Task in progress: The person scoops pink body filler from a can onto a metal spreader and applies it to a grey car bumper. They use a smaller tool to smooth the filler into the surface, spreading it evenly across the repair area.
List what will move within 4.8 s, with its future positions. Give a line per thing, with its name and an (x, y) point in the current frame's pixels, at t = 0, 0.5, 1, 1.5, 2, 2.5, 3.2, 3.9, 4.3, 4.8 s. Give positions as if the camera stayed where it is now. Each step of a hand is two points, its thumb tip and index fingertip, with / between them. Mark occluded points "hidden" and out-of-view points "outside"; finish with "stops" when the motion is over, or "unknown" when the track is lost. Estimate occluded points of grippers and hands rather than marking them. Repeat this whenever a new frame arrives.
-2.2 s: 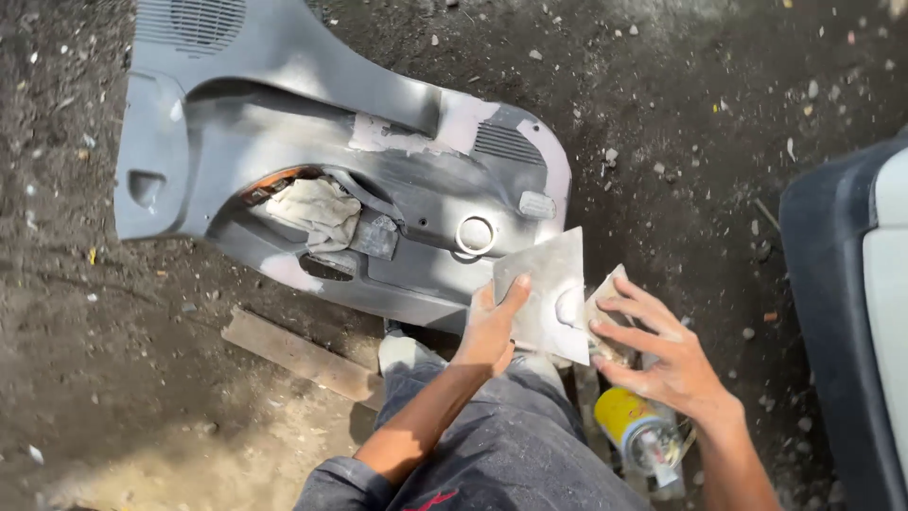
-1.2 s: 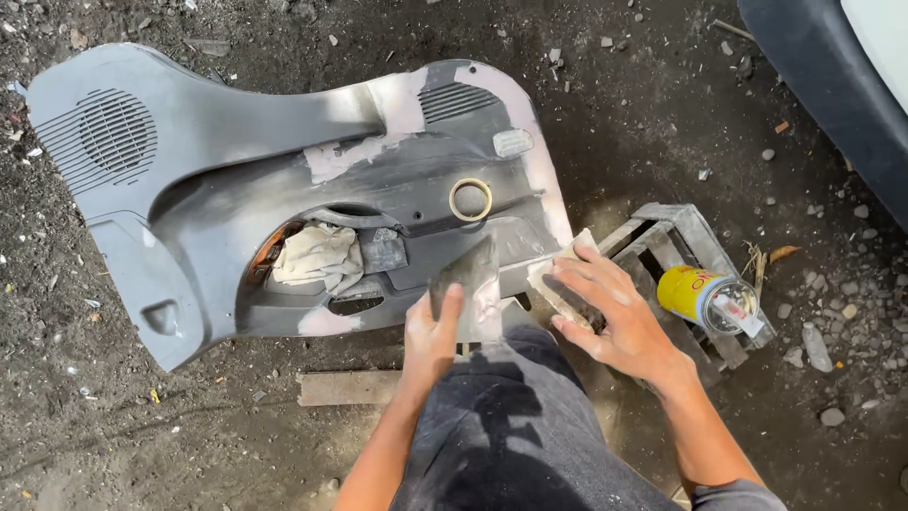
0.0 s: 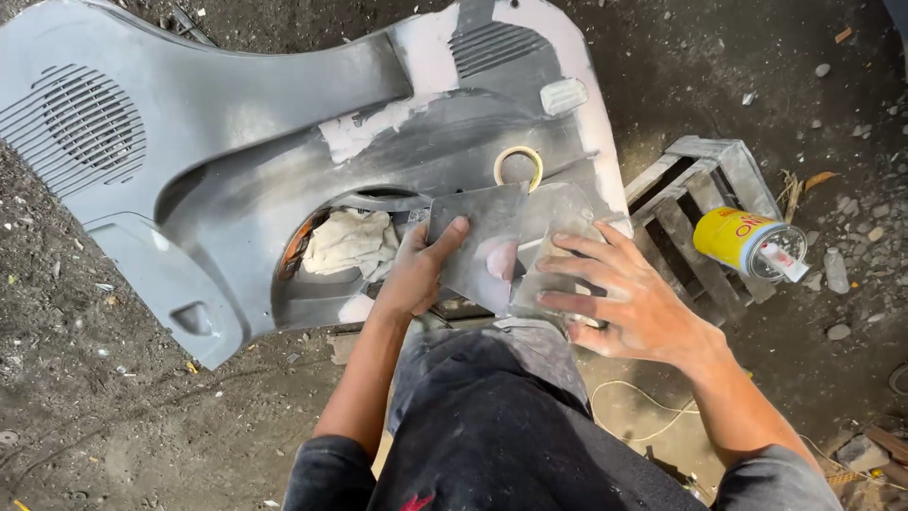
large metal spreader with pink filler: (477, 244) (478, 177) (529, 156) (524, 141) (526, 137) (523, 129) (525, 135) (562, 162) (476, 197) (403, 210)
smaller flexible metal spreader: (556, 263) (639, 118) (583, 64) (602, 56) (604, 38) (585, 9) (606, 13) (611, 134) (523, 237) (448, 197)
left hand: (461, 220)/(470, 229) (452, 172)/(461, 170) (511, 158)/(513, 158) (511, 142)/(514, 139) (511, 137)/(516, 136) (510, 129)/(516, 131) (516, 135)/(527, 142) (560, 172)/(565, 165) (474, 207)/(472, 184) (385, 209)/(402, 210)
right hand: (571, 320)/(545, 300) (649, 159)/(620, 130) (616, 87)/(584, 85) (631, 79)/(603, 76) (632, 64)/(604, 61) (614, 39)/(582, 37) (629, 45)/(607, 34) (613, 175)/(599, 149) (527, 262)/(508, 240) (463, 245)/(437, 217)

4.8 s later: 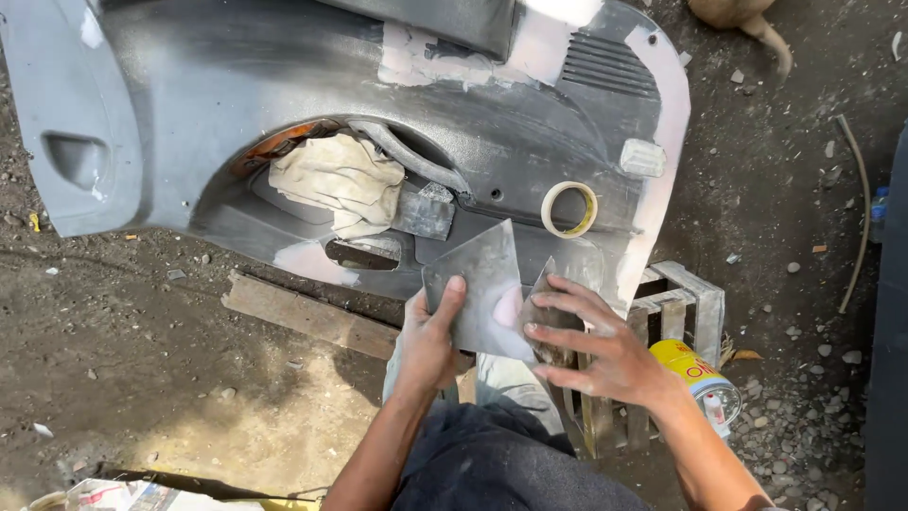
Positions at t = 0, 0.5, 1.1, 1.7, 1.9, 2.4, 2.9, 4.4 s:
large metal spreader with pink filler: (477, 291) (438, 209) (256, 88) (256, 68) (257, 68) (253, 69) (267, 86) (259, 55)
smaller flexible metal spreader: (550, 312) (497, 219) (501, 91) (479, 87) (466, 82) (445, 74) (328, 130) (443, 84)
left hand: (457, 283)/(473, 286) (427, 182)/(434, 194) (235, 73)/(252, 94) (239, 57)/(255, 77) (238, 58)/(254, 76) (236, 56)/(252, 79) (243, 64)/(261, 75) (242, 46)/(256, 74)
right hand: (543, 378)/(531, 337) (496, 281)/(467, 247) (500, 101)/(497, 70) (480, 106)/(492, 65) (465, 106)/(475, 64) (441, 96)/(450, 67) (317, 187)/(293, 135) (458, 111)/(438, 75)

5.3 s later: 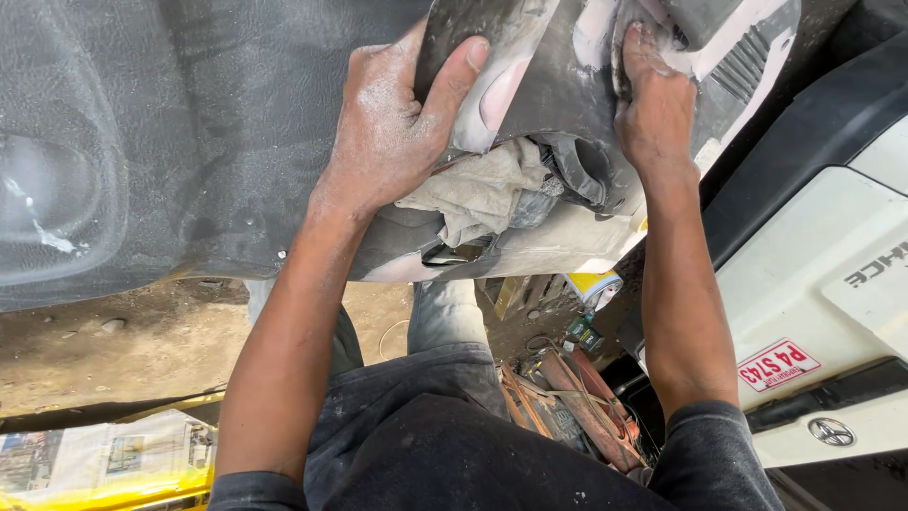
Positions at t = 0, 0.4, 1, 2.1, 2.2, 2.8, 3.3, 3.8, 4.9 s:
large metal spreader with pink filler: (482, 64) (463, 63) (480, 195) (412, 60) (419, 61) (429, 67) (411, 79) stops
smaller flexible metal spreader: (633, 50) (636, 62) (641, 196) (630, 7) (622, 17) outside outside outside (624, 89)
left hand: (482, 52)/(473, 48) (453, 59)/(457, 49) (459, 167)/(475, 169) (404, 82)/(384, 1) (412, 72)/outside (416, 78)/(411, 20) (396, 79)/(406, 65) (395, 77)/(401, 72) (391, 76)/(391, 92)
right hand: (645, 94)/(636, 28) (646, 108)/(620, 59) (625, 247)/(591, 229) (647, 56)/(635, 2) (645, 69)/(624, 19) (680, 37)/outside (643, 54)/outside (661, 39)/outside (655, 103)/(614, 80)

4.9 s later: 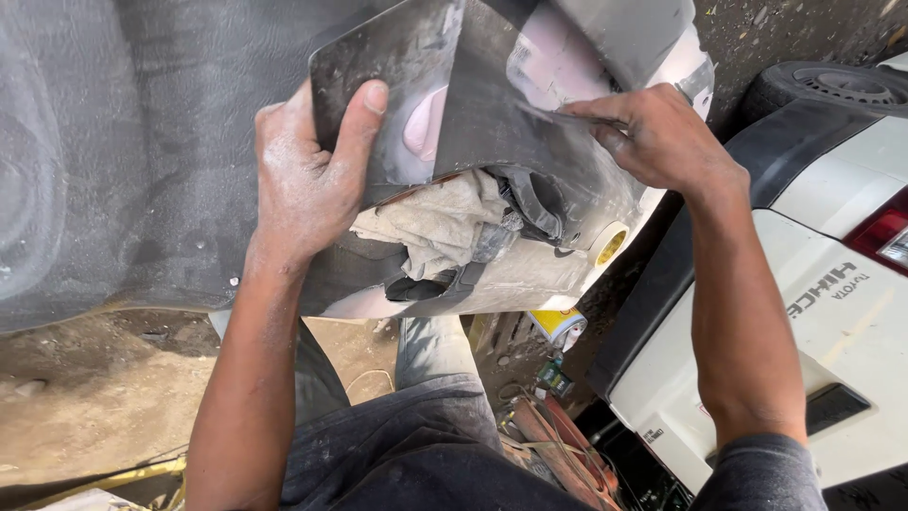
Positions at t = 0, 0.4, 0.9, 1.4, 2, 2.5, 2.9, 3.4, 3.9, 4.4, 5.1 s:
large metal spreader with pink filler: (390, 97) (468, 202) (473, 194) (372, 53) (402, 43) (406, 45) (392, 46) (402, 40) (363, 55) (388, 192) (349, 40)
smaller flexible metal spreader: (575, 116) (528, 286) (539, 245) (533, 99) (517, 103) (554, 81) (570, 89) (539, 109) (595, 114) (502, 208) (493, 77)
left hand: (379, 88)/(373, 104) (454, 192)/(462, 195) (473, 162)/(464, 174) (358, 56)/(354, 65) (391, 45)/(383, 62) (397, 48)/(388, 81) (381, 51)/(373, 83) (391, 49)/(377, 82) (349, 60)/(350, 71) (355, 179)/(363, 173) (330, 47)/(332, 70)
right hand: (600, 131)/(566, 108) (525, 344)/(524, 319) (540, 286)/(523, 269) (553, 141)/(538, 84) (548, 142)/(510, 95) (586, 121)/(555, 81) (586, 131)/(575, 83) (559, 156)/(539, 104) (616, 158)/(583, 120) (523, 247)/(483, 215) (511, 133)/(495, 62)

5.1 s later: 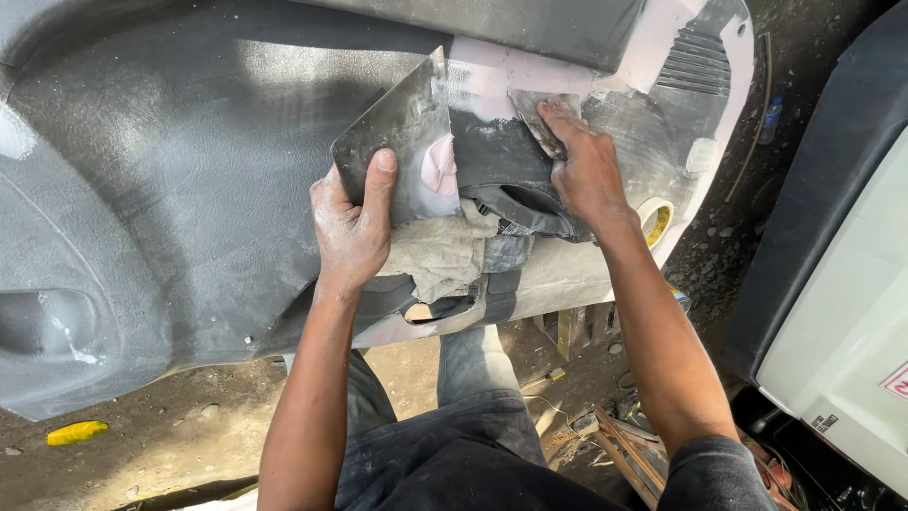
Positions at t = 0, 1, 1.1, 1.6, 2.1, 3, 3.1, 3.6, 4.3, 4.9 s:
large metal spreader with pink filler: (400, 145) (453, 196) (479, 194) (360, 124) (373, 147) (370, 155) (366, 156) (356, 162) (361, 166) (476, 256)
smaller flexible metal spreader: (545, 119) (557, 227) (533, 226) (597, 129) (581, 122) (611, 127) (610, 118) (594, 121) (625, 149) (563, 279)
left hand: (386, 156)/(394, 166) (427, 184)/(445, 193) (475, 192)/(479, 203) (338, 156)/(351, 155) (361, 162)/(372, 165) (359, 168)/(373, 166) (357, 171)/(371, 172) (345, 169)/(360, 162) (347, 167)/(366, 174) (452, 250)/(470, 237)
right hand: (572, 163)/(544, 106) (564, 256)/(536, 233) (536, 261)/(501, 250) (635, 171)/(587, 125) (620, 166)/(596, 108) (634, 145)/(607, 102) (635, 134)/(609, 87) (615, 156)/(596, 101) (681, 154)/(625, 139) (568, 318)/(546, 295)

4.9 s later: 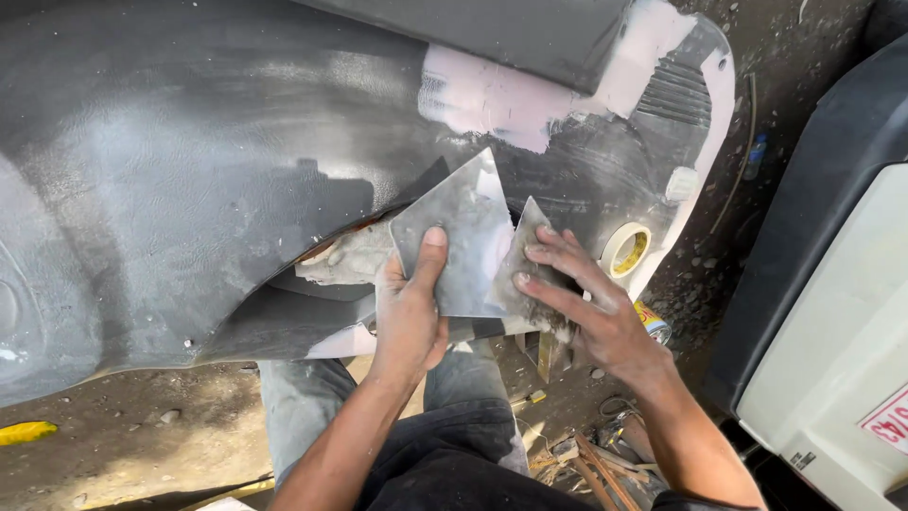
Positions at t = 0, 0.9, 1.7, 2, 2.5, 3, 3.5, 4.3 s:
large metal spreader with pink filler: (457, 241) (283, 133) (301, 112) (288, 114) (280, 119) (296, 121) (372, 185) (263, 190)
smaller flexible metal spreader: (533, 267) (500, 116) (508, 71) (498, 81) (489, 108) (503, 119) (461, 229) (502, 112)
left hand: (435, 233)/(450, 224) (268, 137)/(284, 139) (281, 112)/(290, 97) (272, 111)/(280, 96) (259, 112)/(274, 102) (273, 117)/(295, 116) (349, 181)/(365, 169) (222, 202)/(232, 189)
right hand: (536, 304)/(520, 280) (534, 136)/(493, 100) (528, 98)/(511, 59) (522, 123)/(502, 80) (518, 144)/(490, 102) (540, 130)/(505, 113) (466, 270)/(451, 242) (529, 128)/(498, 83)

